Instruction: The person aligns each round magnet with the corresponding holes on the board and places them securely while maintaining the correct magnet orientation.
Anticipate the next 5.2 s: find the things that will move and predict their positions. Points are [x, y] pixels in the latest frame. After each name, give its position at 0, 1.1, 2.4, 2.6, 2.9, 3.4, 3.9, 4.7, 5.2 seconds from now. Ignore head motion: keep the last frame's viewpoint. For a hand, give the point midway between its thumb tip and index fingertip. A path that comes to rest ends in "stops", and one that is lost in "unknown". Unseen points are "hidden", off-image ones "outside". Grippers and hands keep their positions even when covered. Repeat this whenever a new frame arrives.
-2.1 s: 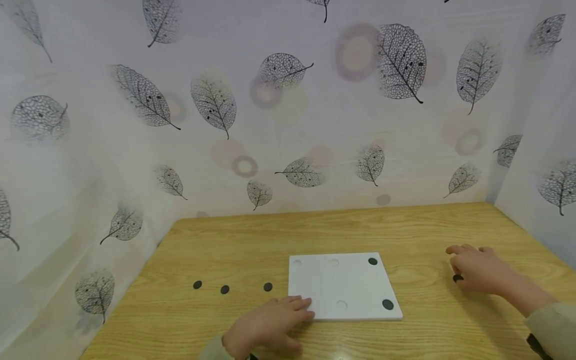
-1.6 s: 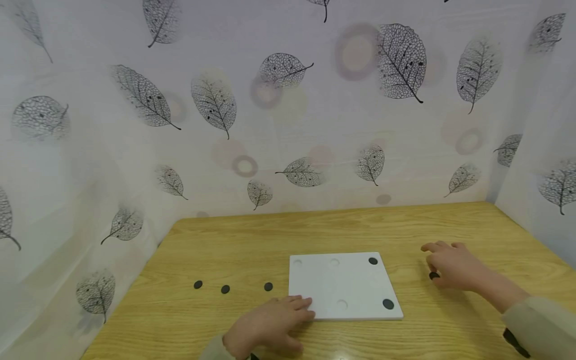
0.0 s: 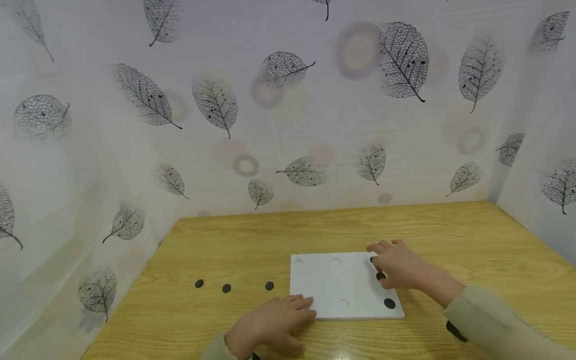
round black magnet: [381, 276] [346, 302] stops
right hand: [383, 281] [350, 307] [345, 309] stops

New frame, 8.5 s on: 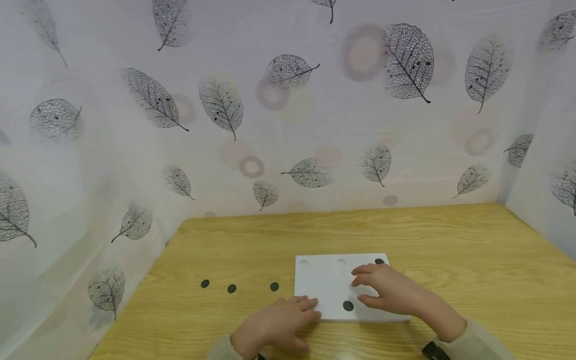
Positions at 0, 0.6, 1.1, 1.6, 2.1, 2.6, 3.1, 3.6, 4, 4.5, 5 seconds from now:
right hand: [356, 294] [360, 297] [365, 308] [372, 315] [378, 323] [383, 321] [390, 330] stops

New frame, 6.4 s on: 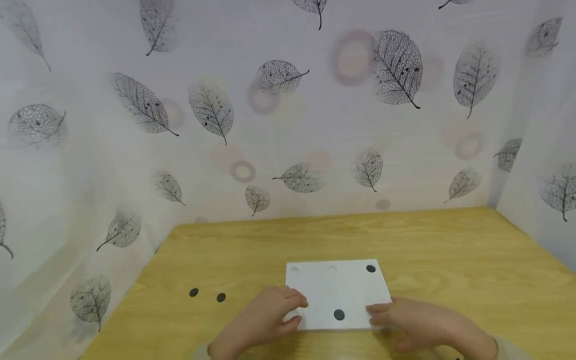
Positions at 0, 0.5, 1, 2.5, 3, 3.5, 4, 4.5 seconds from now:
left hand: [304, 314] [291, 296] [276, 289] [264, 295] [263, 299] [261, 301] [260, 300] [264, 298]

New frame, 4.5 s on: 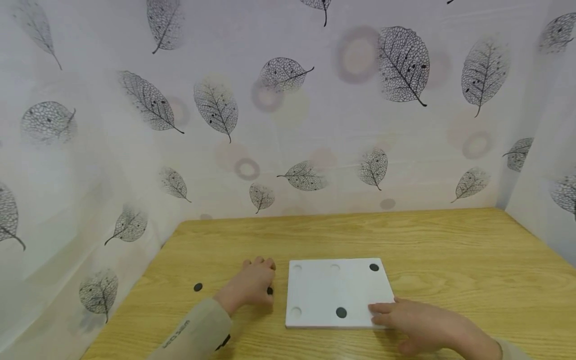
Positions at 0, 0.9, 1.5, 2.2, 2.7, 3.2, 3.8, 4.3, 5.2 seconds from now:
round black magnet: [269, 291] [287, 287] [295, 283] [304, 280] [311, 279] [318, 281] [325, 280] [330, 272] [334, 269]
left hand: [267, 296] [285, 292] [291, 289] [301, 286] [308, 285] [316, 286] [324, 285] [328, 277] [332, 273]

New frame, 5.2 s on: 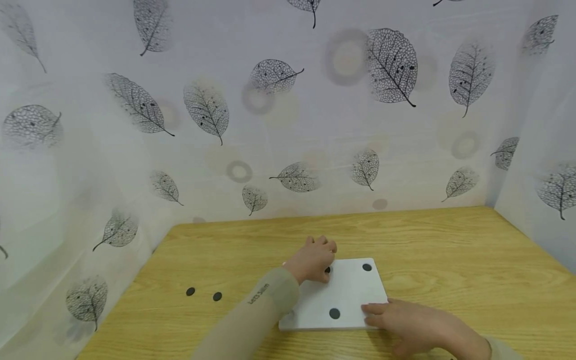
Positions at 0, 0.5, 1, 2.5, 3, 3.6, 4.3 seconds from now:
left hand: [325, 274] [328, 271] [328, 272] [328, 272] [328, 272] [323, 271] [301, 270]

